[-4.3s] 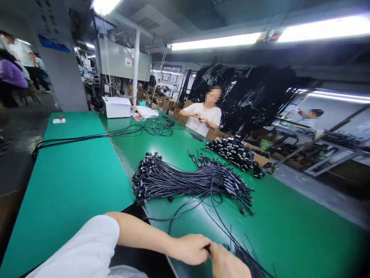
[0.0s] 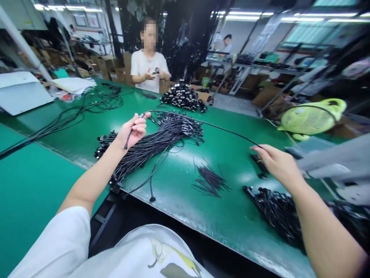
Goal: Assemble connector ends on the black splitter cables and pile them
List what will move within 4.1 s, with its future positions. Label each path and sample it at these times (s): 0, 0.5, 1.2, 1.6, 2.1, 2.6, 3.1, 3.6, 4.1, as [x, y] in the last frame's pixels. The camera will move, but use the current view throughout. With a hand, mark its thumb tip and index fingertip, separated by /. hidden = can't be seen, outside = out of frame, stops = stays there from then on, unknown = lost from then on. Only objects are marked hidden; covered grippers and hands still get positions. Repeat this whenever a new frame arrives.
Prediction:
black splitter cable: [199, 121] [201, 136] [163, 159] [146, 174] [127, 146] [154, 175] [162, 156] [163, 180] [173, 172]
left hand: [137, 114]/[146, 113] [140, 126]/[146, 129] [164, 131]/[164, 128] [158, 176]/[162, 172] [91, 178]/[89, 184] [150, 180]/[155, 184] [125, 155]/[132, 160] [169, 175]/[170, 181] [171, 170]/[166, 183]
right hand: [253, 149]/[250, 152] [252, 171]/[247, 171] [188, 171]/[181, 173] [158, 181]/[152, 178] [163, 131]/[161, 133] [159, 173]/[164, 172] [205, 163]/[199, 162] [175, 196]/[178, 201] [186, 169]/[183, 178]

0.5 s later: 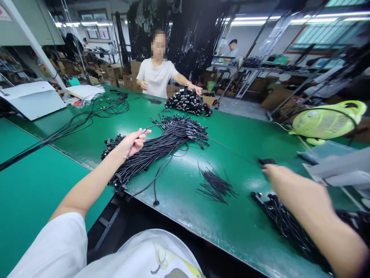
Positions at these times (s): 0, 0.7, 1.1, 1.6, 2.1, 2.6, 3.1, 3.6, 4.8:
black splitter cable: [205, 139] [171, 162] [155, 176] [133, 148] [158, 176] [166, 159] [169, 181] [181, 174] [192, 204]
left hand: [145, 129]/[151, 131] [168, 134]/[168, 131] [162, 178]/[166, 173] [99, 176]/[97, 182] [154, 180]/[158, 185] [131, 156]/[136, 161] [172, 177]/[174, 183] [174, 172]/[169, 185] [192, 203]/[184, 209]
right hand: [259, 176]/[253, 176] [190, 173]/[184, 175] [162, 181]/[155, 179] [168, 134]/[165, 136] [163, 174]/[167, 174] [209, 166]/[204, 166] [178, 198]/[181, 203] [189, 171]/[186, 181] [188, 206]/[187, 202]

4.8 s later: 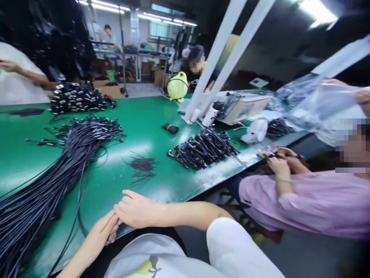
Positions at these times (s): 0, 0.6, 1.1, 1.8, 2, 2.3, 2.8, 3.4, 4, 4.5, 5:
black splitter cable: [117, 219] [132, 220] [120, 195] [115, 205] [111, 229] [114, 231] [115, 191] [110, 202] [119, 195] [130, 192] [224, 143]
left hand: [120, 214]/[120, 223] [127, 215]/[126, 231] [120, 199]/[124, 207] [117, 204]/[120, 208] [122, 216]/[118, 223] [128, 220]/[122, 227] [115, 185]/[116, 187] [107, 186]/[118, 189] [124, 194]/[122, 179] [137, 193]/[137, 187] [84, 218]/[90, 201]
right hand: [119, 220]/[119, 214] [137, 205]/[137, 203] [152, 155]/[152, 156] [116, 208]/[118, 208] [119, 220]/[123, 215] [122, 222]/[129, 217] [117, 187]/[117, 187] [116, 193]/[118, 195] [121, 192]/[125, 199] [130, 198]/[131, 189] [229, 138]/[227, 137]

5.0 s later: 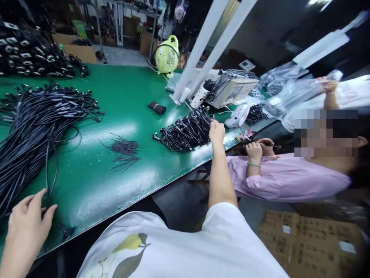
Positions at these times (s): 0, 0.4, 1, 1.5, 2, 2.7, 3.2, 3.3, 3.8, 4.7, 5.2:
black splitter cable: [47, 174] [39, 192] outside [28, 188] outside outside hidden outside [1, 180] [39, 192] [70, 199]
left hand: [56, 209]/[62, 190] [42, 208]/[48, 195] unknown
right hand: [216, 120]/[214, 118] [154, 137]/[145, 129] [6, 129]/[14, 129] [68, 145]/[67, 147] [36, 136]/[33, 139] outside [9, 145]/[24, 143] [1, 193]/[19, 187] [70, 149]/[74, 148] [46, 178]/[60, 186] [55, 173]/[56, 185]

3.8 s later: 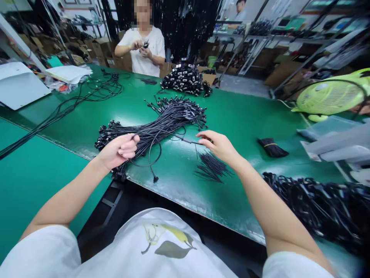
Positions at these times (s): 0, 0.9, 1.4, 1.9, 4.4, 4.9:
black splitter cable: [165, 137] [175, 153] [182, 169] [184, 169] hidden [186, 163]
left hand: [133, 134]/[139, 139] [174, 152]/[176, 159] [182, 170]/[177, 179] [187, 176]/[180, 183] unknown
right hand: [197, 140]/[196, 140] [190, 149]/[184, 157] [195, 150]/[185, 155] [193, 167]/[187, 163] [186, 184]/[189, 189] [193, 164]/[190, 168]

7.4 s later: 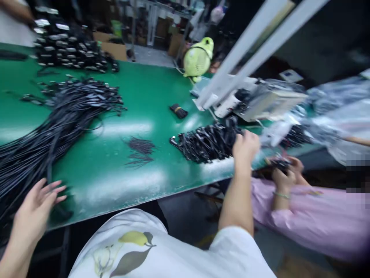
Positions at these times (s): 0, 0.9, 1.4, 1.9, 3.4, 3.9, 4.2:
black splitter cable: [52, 151] [78, 161] [82, 159] [86, 150] outside [46, 154] outside
left hand: [62, 187]/[49, 174] [18, 150]/[14, 127] [98, 101]/[81, 80] [78, 90]/[68, 77] outside outside unknown
right hand: [241, 133]/[242, 131] [70, 168]/[78, 165] [80, 166]/[81, 167] [79, 161]/[79, 164] [38, 86]/[47, 91] [129, 108]/[134, 108] [142, 140]/[144, 136]

